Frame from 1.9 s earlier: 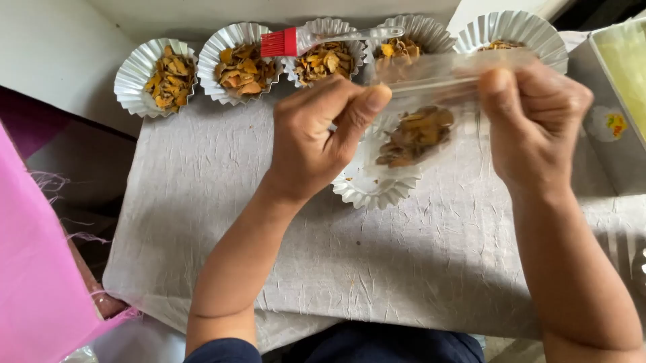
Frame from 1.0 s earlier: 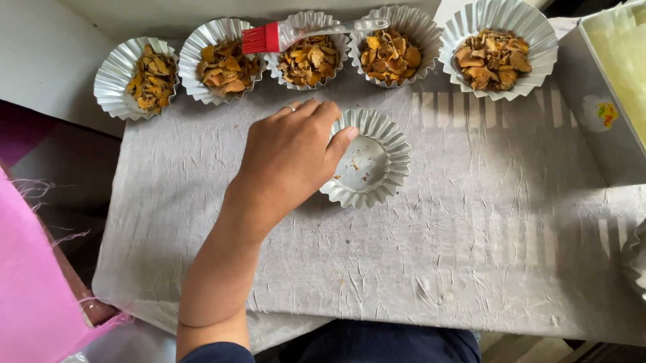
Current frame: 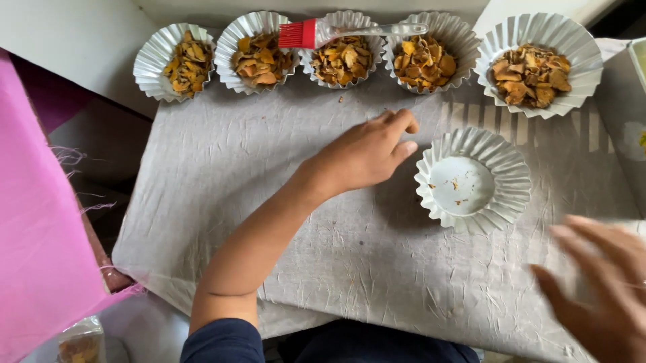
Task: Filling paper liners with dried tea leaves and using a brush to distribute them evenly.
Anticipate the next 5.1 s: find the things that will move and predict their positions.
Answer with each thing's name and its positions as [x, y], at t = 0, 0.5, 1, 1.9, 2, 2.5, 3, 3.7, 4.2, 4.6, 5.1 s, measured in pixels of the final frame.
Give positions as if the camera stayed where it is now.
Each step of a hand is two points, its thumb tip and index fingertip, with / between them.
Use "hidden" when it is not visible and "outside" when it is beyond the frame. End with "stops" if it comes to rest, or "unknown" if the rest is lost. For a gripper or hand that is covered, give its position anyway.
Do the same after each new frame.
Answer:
fluted metal tin: [472, 182] [472, 182] [493, 179] [501, 162] stops
fluted metal tin of dried slices: [175, 63] [174, 64] [177, 147] [380, 140] stops
red silicone brush with clear handle: [345, 32] [345, 32] [345, 32] [345, 32] [345, 32] [348, 34] [293, 26] [283, 108] [280, 121] [291, 143] [285, 136]
left hand: [414, 143]/[411, 140] [178, 113]/[174, 101] [209, 179]/[200, 165] [401, 187]/[408, 174] [416, 203]/[419, 168] [325, 49]/[326, 28] [295, 22]/[302, 26] [337, 119]/[317, 101] [334, 127]/[314, 106] [361, 138]/[348, 129] [341, 135]/[327, 120]
right hand: [530, 269]/[553, 230] [459, 240]/[464, 210] [478, 229]/[483, 207] [492, 215]/[477, 198] [491, 217]/[479, 195] [489, 220]/[484, 194] [490, 221]/[490, 195] [411, 133]/[412, 123] [411, 126]/[416, 133] [405, 151]/[406, 156] [435, 143]/[442, 126]

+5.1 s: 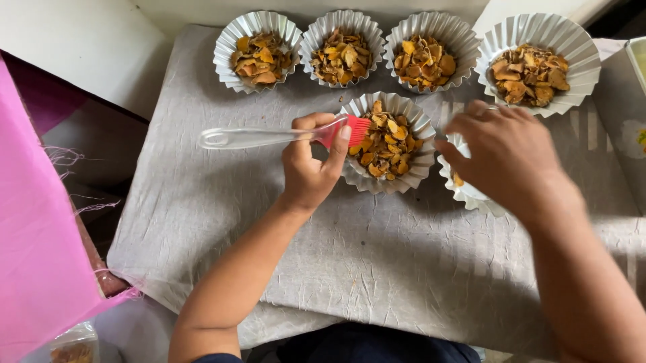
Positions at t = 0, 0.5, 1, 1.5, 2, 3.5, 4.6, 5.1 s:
red silicone brush with clear handle: [290, 135] [293, 133] [302, 143] [305, 142] [302, 163] [302, 163] [295, 156] [313, 161]
left hand: [346, 135]/[332, 120] [350, 132]/[336, 119] [360, 133]/[349, 122] [355, 136]/[342, 119] [364, 154]/[341, 129] [364, 151]/[353, 132] [356, 141]/[343, 122] [373, 154]/[363, 135]
right hand: [439, 143]/[445, 126] [412, 137]/[414, 137] [435, 135]/[428, 139] [407, 148]/[402, 125] [408, 135]/[405, 134] [423, 143]/[413, 147] [405, 144]/[399, 139] [407, 137]/[404, 129]

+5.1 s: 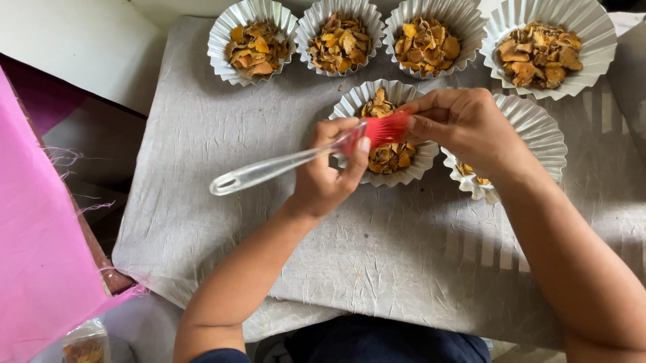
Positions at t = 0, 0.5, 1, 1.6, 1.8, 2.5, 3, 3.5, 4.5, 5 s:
red silicone brush with clear handle: [311, 154] [295, 151] [295, 148] [297, 150] [296, 154] [317, 167] [300, 152] [300, 146] [296, 150] [292, 151]
left hand: [373, 145]/[363, 126] [356, 136]/[343, 111] [355, 131]/[343, 111] [358, 131]/[346, 110] [356, 137]/[342, 112] [384, 154]/[370, 129] [361, 138]/[348, 113] [357, 128]/[345, 108] [358, 138]/[345, 114] [353, 132]/[339, 109]
right hand: [408, 127]/[405, 118] [473, 135]/[475, 120] [398, 137]/[401, 136] [492, 154]/[502, 156] [435, 135]/[438, 121] [411, 134]/[403, 122] [478, 147]/[488, 122] [380, 162]/[372, 158] [435, 133]/[437, 135] [385, 160]/[394, 152]

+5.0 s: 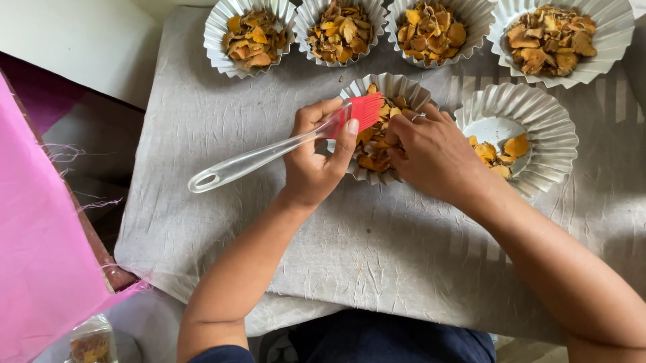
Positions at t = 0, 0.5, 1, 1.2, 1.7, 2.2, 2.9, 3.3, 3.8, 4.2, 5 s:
red silicone brush with clear handle: [291, 144] [314, 154] [293, 145] [292, 146] [295, 145] [292, 151] [292, 147] [290, 148] [288, 154] [286, 149] [295, 141]
left hand: [354, 124]/[339, 100] [376, 142]/[366, 119] [357, 128]/[342, 103] [356, 128]/[339, 102] [354, 124]/[341, 102] [360, 132]/[344, 111] [356, 132]/[339, 106] [353, 130]/[335, 104] [351, 132]/[332, 108] [350, 128]/[330, 104] [358, 127]/[343, 102]
right hand: [388, 152]/[396, 144] [414, 128]/[413, 123] [489, 134]/[503, 119] [399, 139]/[399, 119] [397, 141]/[396, 136] [417, 117]/[407, 115] [495, 119]/[496, 129] [384, 171]/[364, 132] [408, 123]/[403, 117] [415, 116]/[412, 116] [466, 127]/[453, 104]

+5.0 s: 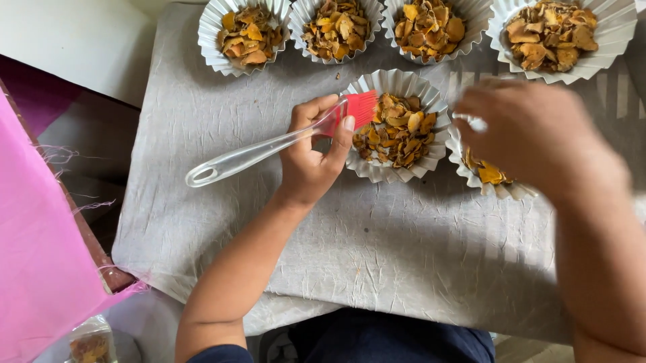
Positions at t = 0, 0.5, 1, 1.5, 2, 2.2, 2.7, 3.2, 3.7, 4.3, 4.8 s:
red silicone brush with clear handle: [287, 140] [286, 151] [290, 151] [294, 153] [291, 158] [306, 166] [296, 152] [294, 152] [292, 157] [294, 154] [292, 148]
left hand: [350, 126]/[335, 100] [352, 134]/[336, 107] [348, 128]/[332, 102] [355, 131]/[339, 104] [354, 129]/[341, 108] [377, 150]/[363, 125] [354, 130]/[340, 102] [353, 124]/[340, 100] [358, 135]/[342, 109] [356, 138]/[346, 111] [352, 131]/[338, 101]
right hand: [460, 124]/[448, 101] [421, 121]/[417, 115] [476, 126]/[477, 121] [407, 130]/[402, 109] [404, 123]/[392, 111] [400, 129]/[395, 105] [519, 156]/[521, 137] [396, 135]/[403, 128] [402, 120]/[395, 111] [437, 112]/[431, 108] [418, 131]/[419, 109]

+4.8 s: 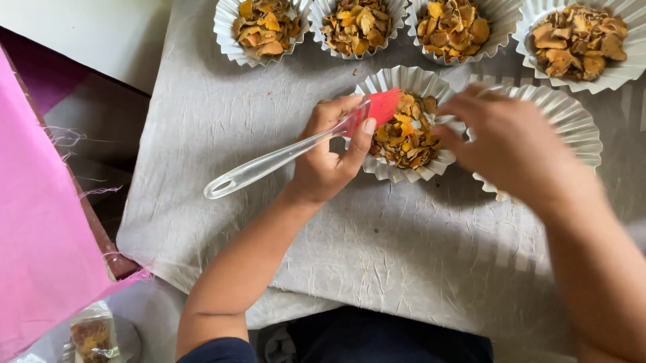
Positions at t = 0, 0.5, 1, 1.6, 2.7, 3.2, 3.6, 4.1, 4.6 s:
red silicone brush with clear handle: [307, 144] [306, 146] [299, 142] [303, 142] [327, 158] [307, 144] [309, 146] [321, 148] [298, 148]
left hand: [369, 130]/[356, 99] [368, 123]/[356, 99] [363, 128]/[350, 98] [366, 128]/[353, 100] [382, 140]/[378, 118] [367, 129]/[352, 98] [371, 125]/[357, 100] [381, 141]/[375, 118] [367, 137]/[356, 111]
right hand: [434, 133]/[436, 111] [404, 127]/[407, 129] [454, 120]/[452, 110] [408, 165]/[412, 131] [440, 122]/[427, 116] [454, 131]/[454, 105] [401, 149]/[405, 138] [426, 118]/[416, 110] [462, 121]/[452, 113]

